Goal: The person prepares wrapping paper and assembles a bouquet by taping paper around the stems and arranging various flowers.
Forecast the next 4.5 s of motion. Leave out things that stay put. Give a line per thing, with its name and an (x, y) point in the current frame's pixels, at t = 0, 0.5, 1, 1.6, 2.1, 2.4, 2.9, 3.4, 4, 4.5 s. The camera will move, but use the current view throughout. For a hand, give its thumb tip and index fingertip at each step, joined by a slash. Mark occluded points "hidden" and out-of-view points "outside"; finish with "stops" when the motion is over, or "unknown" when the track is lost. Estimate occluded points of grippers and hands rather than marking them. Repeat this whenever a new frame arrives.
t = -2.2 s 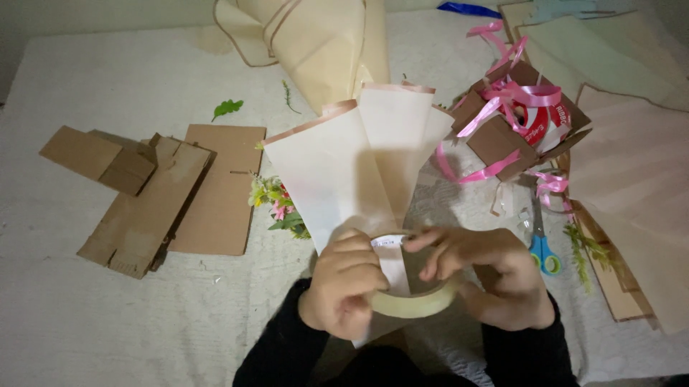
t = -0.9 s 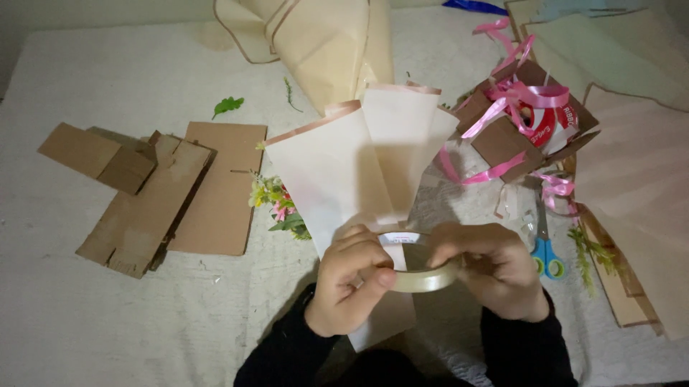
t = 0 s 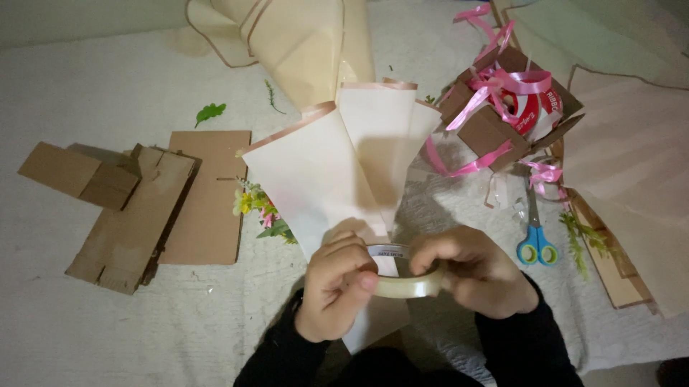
roll of clear tape: (401, 271) (402, 274) (402, 225) (398, 243) (393, 248) (392, 244) (392, 245) (394, 245) (396, 246) (383, 251)
left hand: (371, 277)/(373, 285) (380, 287)/(376, 285) (426, 293)/(405, 265) (424, 284)/(385, 241) (420, 271)/(377, 250) (419, 270)/(377, 237) (422, 271)/(378, 240) (419, 275)/(380, 234) (421, 273)/(383, 237) (414, 291)/(371, 227)
right hand: (439, 280)/(417, 279) (441, 289)/(422, 285) (461, 235)/(424, 178) (451, 287)/(421, 243) (429, 280)/(431, 295) (435, 274)/(428, 292) (434, 278)/(430, 294) (447, 289)/(426, 291) (437, 274)/(436, 294) (446, 274)/(438, 251)

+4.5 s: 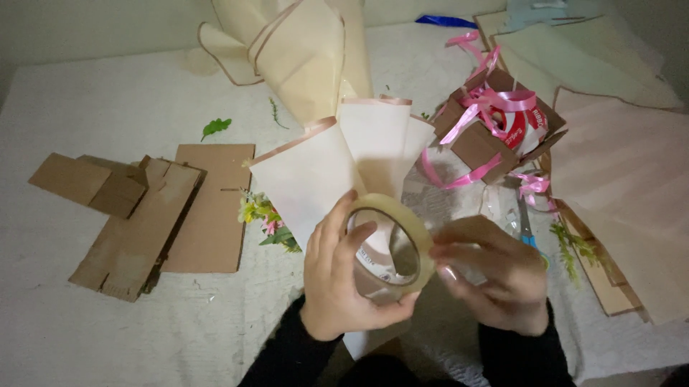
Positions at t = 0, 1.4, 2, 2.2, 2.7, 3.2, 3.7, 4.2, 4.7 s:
roll of clear tape: (385, 247) (411, 263) (457, 366) (448, 363) (457, 376) (469, 386) (472, 368) (471, 385) (470, 341)
blue-handled scissors: (526, 231) (526, 231) (526, 231) (526, 231) (526, 231) (526, 231) (526, 231) (526, 231) (514, 242)
left hand: (415, 287)/(374, 224) (434, 320)/(406, 246) outside/(486, 332) (487, 379)/(493, 342) outside/(501, 370) outside/(503, 372) outside/(532, 338) outside/(597, 344) outside/(566, 275)
right hand: (444, 267)/(436, 246) (475, 340)/(466, 339) (507, 354)/(499, 355) (517, 358)/(519, 369) outside outside (588, 359)/(584, 364) (590, 331)/(605, 337) (517, 253)/(520, 241)

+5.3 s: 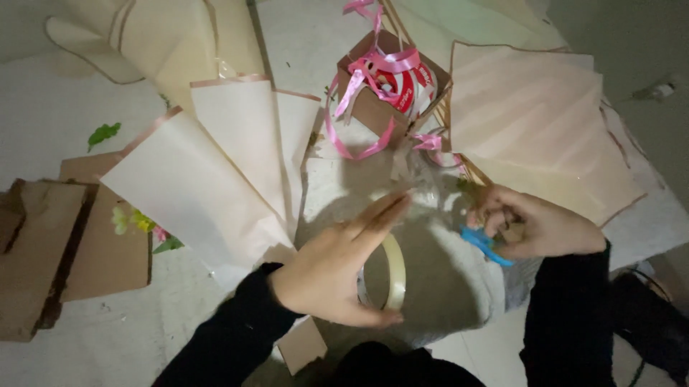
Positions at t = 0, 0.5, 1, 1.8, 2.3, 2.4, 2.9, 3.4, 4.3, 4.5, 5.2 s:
roll of clear tape: (382, 275) (380, 280) (389, 258) (406, 251) stops
blue-handled scissors: (474, 236) (467, 254) (446, 223) stops
pale pink wrapping paper with rose-gold edge: (210, 193) (210, 193) (210, 193) (210, 193) (204, 203) (209, 201) (209, 185) (221, 168) (218, 196) stops
left hand: (403, 325)/(410, 197) (397, 325)/(409, 205) (407, 314)/(415, 198) (265, 329)/(253, 309) (262, 316)/(254, 264) (263, 306)/(256, 255) (267, 298)/(259, 253) (288, 276)/(280, 239) (296, 269)/(290, 240) (295, 272)/(287, 241) (288, 269)/(283, 249)
right hand: (490, 251)/(467, 221) (489, 280)/(452, 245) (460, 242)/(444, 219) (279, 330)/(275, 317) (342, 280)/(345, 281) (348, 279)/(353, 280) (302, 284)/(299, 279) (314, 265)/(317, 266) (318, 242)/(316, 242) (327, 237)/(328, 232) (303, 242)/(302, 240)

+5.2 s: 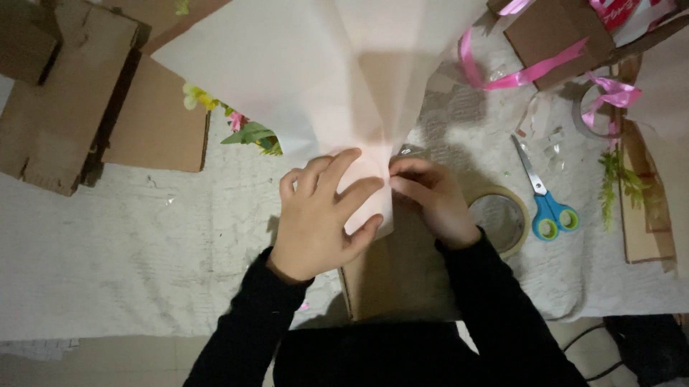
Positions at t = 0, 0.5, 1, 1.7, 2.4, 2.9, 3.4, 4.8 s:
roll of clear tape: (494, 221) (494, 221) (494, 221) (494, 221) (494, 221) (471, 208) (399, 227) (309, 186)
pale pink wrapping paper with rose-gold edge: (328, 91) (323, 91) (325, 82) (321, 83) (334, 91) (413, 81) stops
left hand: (378, 213)/(377, 186) (373, 210)/(374, 185) (374, 215)/(373, 188) (374, 221)/(371, 195) (384, 235)/(366, 201) (318, 233)/(316, 207) (365, 272)/(355, 182) (315, 184)/(254, 118)
right hand: (390, 180)/(389, 177) (380, 176)/(385, 171) (379, 177)/(389, 184) (321, 78)/(296, 21) (453, 181)/(454, 144) (485, 210)/(472, 191) (442, 247)/(465, 223) (391, 260)/(396, 255)

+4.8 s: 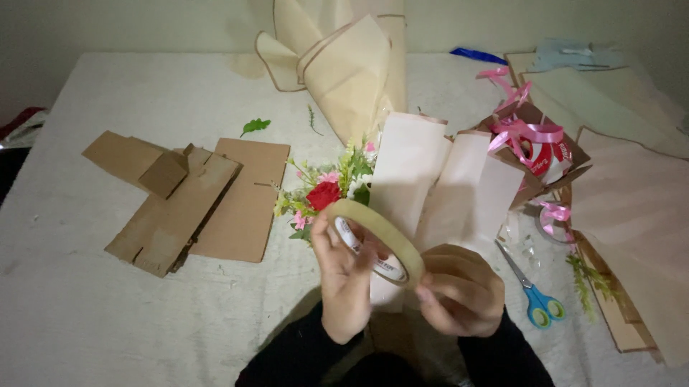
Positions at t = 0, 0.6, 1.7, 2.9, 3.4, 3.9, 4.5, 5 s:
roll of clear tape: (371, 243) (381, 228) (396, 223) outside outside (524, 352) (517, 327) (514, 321)
blue-handled scissors: (533, 293) (533, 293) (533, 293) (533, 293) (533, 293) (536, 287) (573, 311) (597, 352)
left hand: (372, 244)/(339, 208) (400, 250)/(346, 191) (410, 259)/(361, 189) outside outside (569, 358)/(573, 310) (555, 353)/(559, 283) (549, 358)/(561, 280)
right hand: (421, 287)/(424, 280) (437, 281)/(427, 266) (446, 258)/(444, 255) outside (578, 364)/(582, 372) (540, 305)/(540, 285) (579, 334)/(564, 304) outside/(590, 351)

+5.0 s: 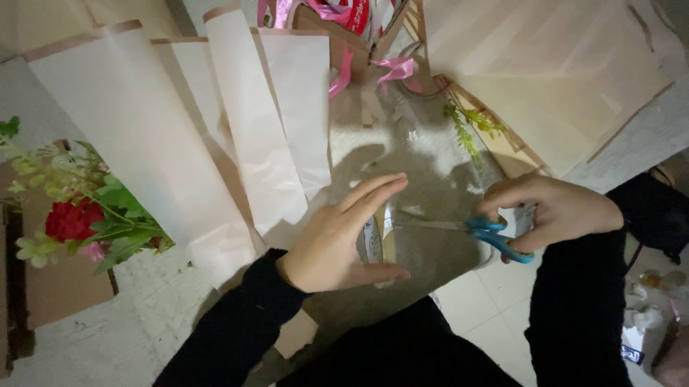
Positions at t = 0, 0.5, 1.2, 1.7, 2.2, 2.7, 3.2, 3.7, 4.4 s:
roll of clear tape: (378, 245) (385, 224) (409, 210) (407, 214) (407, 214) (407, 214) hidden hidden hidden
blue-handled scissors: (476, 227) (457, 174) (408, 190) stops
pale pink wrapping paper with rose-gold edge: (172, 151) (172, 151) (172, 151) (172, 151) (172, 151) (174, 171) (157, 189) (162, 188) (167, 192)
left hand: (411, 280)/(404, 182) (419, 254)/(402, 153) (370, 243)/(348, 199) (364, 248)/(369, 222) (344, 195)/(345, 199) (250, 276)/(256, 271) (208, 281)/(218, 268) (232, 292)/(208, 269) (225, 295)/(214, 258)
right hand: (505, 245)/(475, 222) (474, 201)/(467, 170) (438, 198)/(425, 189) (382, 228)/(373, 222) (430, 196)/(428, 200) (389, 207)/(391, 214) (246, 253)/(245, 249) (145, 178)/(124, 178) (259, 265)/(257, 258)

